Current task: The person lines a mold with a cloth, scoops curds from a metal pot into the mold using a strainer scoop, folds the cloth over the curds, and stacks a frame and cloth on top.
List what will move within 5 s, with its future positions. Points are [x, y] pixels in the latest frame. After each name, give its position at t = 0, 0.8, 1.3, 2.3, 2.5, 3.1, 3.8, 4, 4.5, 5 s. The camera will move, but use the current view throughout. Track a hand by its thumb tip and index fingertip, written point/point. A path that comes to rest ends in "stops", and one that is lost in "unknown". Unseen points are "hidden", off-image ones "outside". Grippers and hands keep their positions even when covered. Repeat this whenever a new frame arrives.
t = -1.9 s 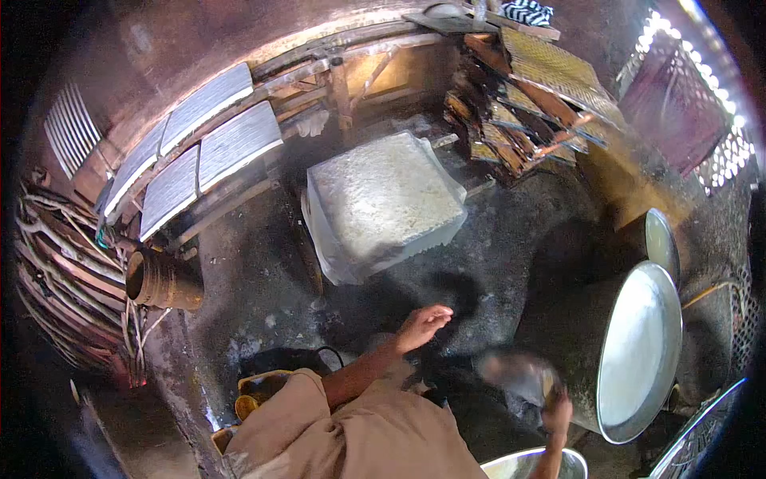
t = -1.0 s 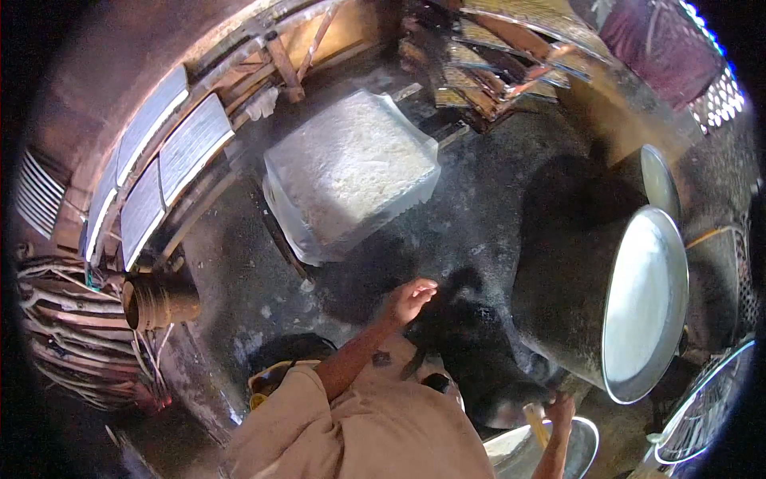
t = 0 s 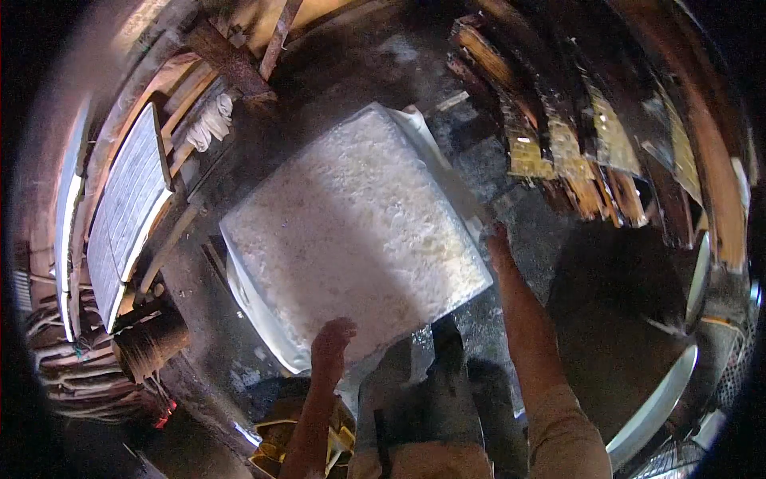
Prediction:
white cheesecloth: [357, 237] [426, 216] [385, 180] [328, 254] [330, 257] [320, 267] [264, 304] [253, 308] [229, 303] [305, 267]
left hand: [347, 332]/[349, 322] [443, 114]/[439, 115] [303, 10]/[299, 5] [249, 244]/[247, 241] [374, 345]/[370, 344] [379, 365]/[377, 360] [296, 371]/[296, 368] [310, 382]/[311, 384] [331, 423]/[325, 425] [409, 363]/[403, 364]
right hand: [481, 230]/[490, 220] [564, 290]/[574, 288] [531, 342]/[542, 338] [371, 390]/[376, 383] [383, 391]/[382, 380] [404, 318]/[406, 310] [225, 258]/[224, 254] [204, 248]/[204, 246] [177, 147]/[175, 146] [319, 120]/[321, 119]

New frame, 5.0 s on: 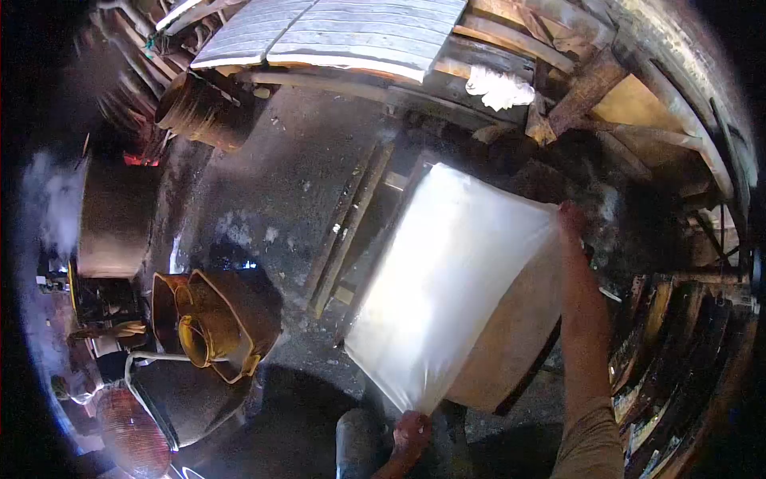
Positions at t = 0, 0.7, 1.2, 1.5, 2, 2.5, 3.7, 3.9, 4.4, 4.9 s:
white cheesecloth: [452, 287] [464, 302] [489, 341] [511, 391] [511, 391] [511, 391] [420, 375] [418, 380] [444, 393] [457, 345]
woven bamboo mat: hidden hidden hidden hidden hidden [574, 326] [466, 270] stops
left hand: [428, 421]/[423, 418] [438, 433]/[442, 422] [412, 423]/[414, 410] unknown
right hand: [561, 208]/[562, 210] [452, 410]/[451, 412] [468, 424]/[471, 420] outside unknown

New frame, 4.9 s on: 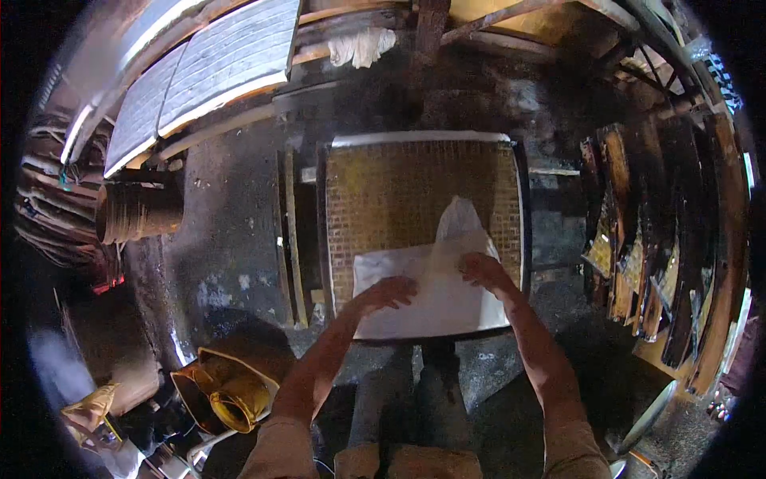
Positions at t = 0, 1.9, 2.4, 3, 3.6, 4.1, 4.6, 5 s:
white cheesecloth: [429, 285] [447, 241] [470, 269] [470, 269] hidden hidden hidden hidden
metal-faced pressing board: [712, 236] [712, 236] [712, 236] hidden [509, 343] [429, 250] [430, 245] [430, 240]
left hand: [404, 282]/[411, 277] [401, 318]/[407, 305] [744, 302]/[720, 282] unknown
right hand: [473, 260]/[466, 252] [488, 297]/[489, 296] [620, 402]/[617, 398] unknown

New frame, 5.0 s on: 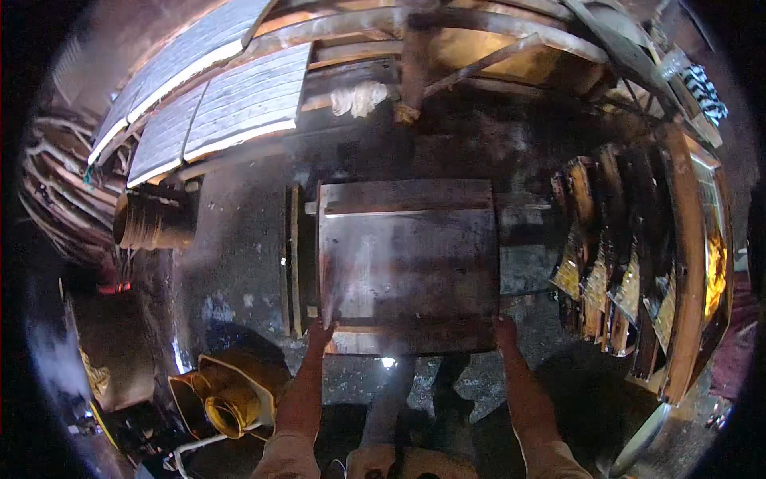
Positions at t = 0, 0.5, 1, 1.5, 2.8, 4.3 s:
metal-faced pressing board: [408, 266] [421, 279] [421, 279] [421, 279] hidden hidden
wooden mold frame with grid: [701, 263] [701, 263] [709, 288] [620, 388] [518, 388] [512, 464]
yellow cloth: [715, 275] [715, 275] [718, 302] [619, 411] [508, 420] [505, 456]
left hand: [339, 325]/[324, 320] [572, 363]/[570, 340] [679, 377]/[669, 356] [486, 469]/[481, 439] [374, 415]/[382, 404] outside/[369, 475]
right hand: [495, 316]/[496, 313] [511, 390]/[510, 378] [631, 445]/[629, 441] [663, 434]/[656, 422] [632, 389]/[632, 383] outside/[590, 463]

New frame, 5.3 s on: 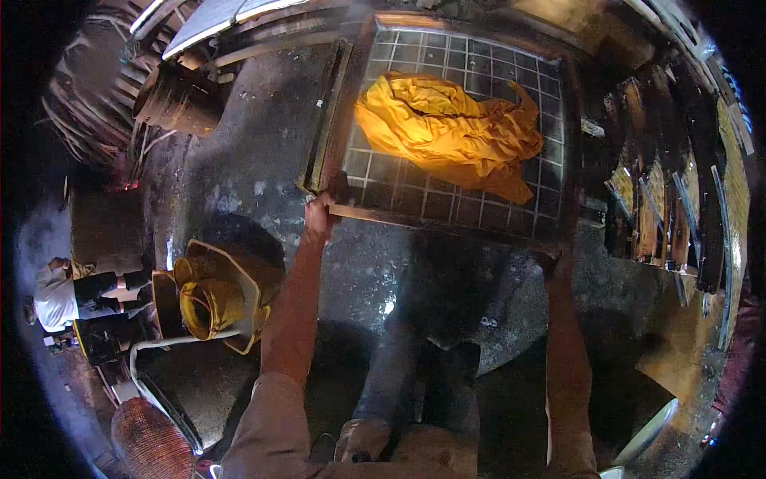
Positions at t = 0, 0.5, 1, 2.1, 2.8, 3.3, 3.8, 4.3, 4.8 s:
wooden mold frame with grid: [455, 134] [455, 125] [460, 124] [451, 107] [467, 106] stops
yellow cloth: [450, 134] [449, 133] [449, 133] [445, 120] [737, 263] hidden hidden hidden hidden
left hand: [329, 196]/[333, 199] [324, 165]/[336, 164] [359, 58]/[371, 68] [331, 106]/[336, 116] [633, 188]/[637, 124] unknown
right hand: [562, 241]/[555, 236] [574, 226]/[572, 225] [567, 109]/[579, 102] [464, 88]/[476, 78] unknown

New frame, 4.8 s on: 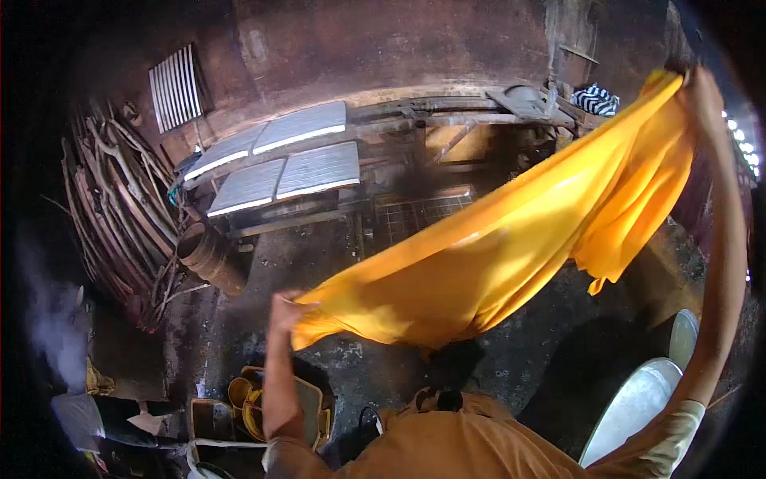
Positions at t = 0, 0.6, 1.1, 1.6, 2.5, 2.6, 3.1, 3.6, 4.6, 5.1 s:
yellow cloth: [515, 245] [437, 295] [461, 213] [445, 142] [421, 218] [426, 236] [430, 243] [442, 246] [434, 263] [434, 263]
left hand: [313, 304]/[311, 297] [235, 285]/[233, 286] [233, 225]/[237, 216] [293, 127]/[294, 127] [350, 189]/[349, 194] [354, 215]/[352, 218] [372, 300]/[380, 301] [367, 306]/[371, 310] [446, 385]/[451, 385] outside
right hand: [681, 76]/[687, 69] [641, 217]/[637, 221] [627, 148]/[619, 142] [557, 105]/[555, 94] [481, 172]/[480, 167] [488, 194]/[489, 189] [510, 271]/[507, 275] [549, 286]/[546, 287] outside outside

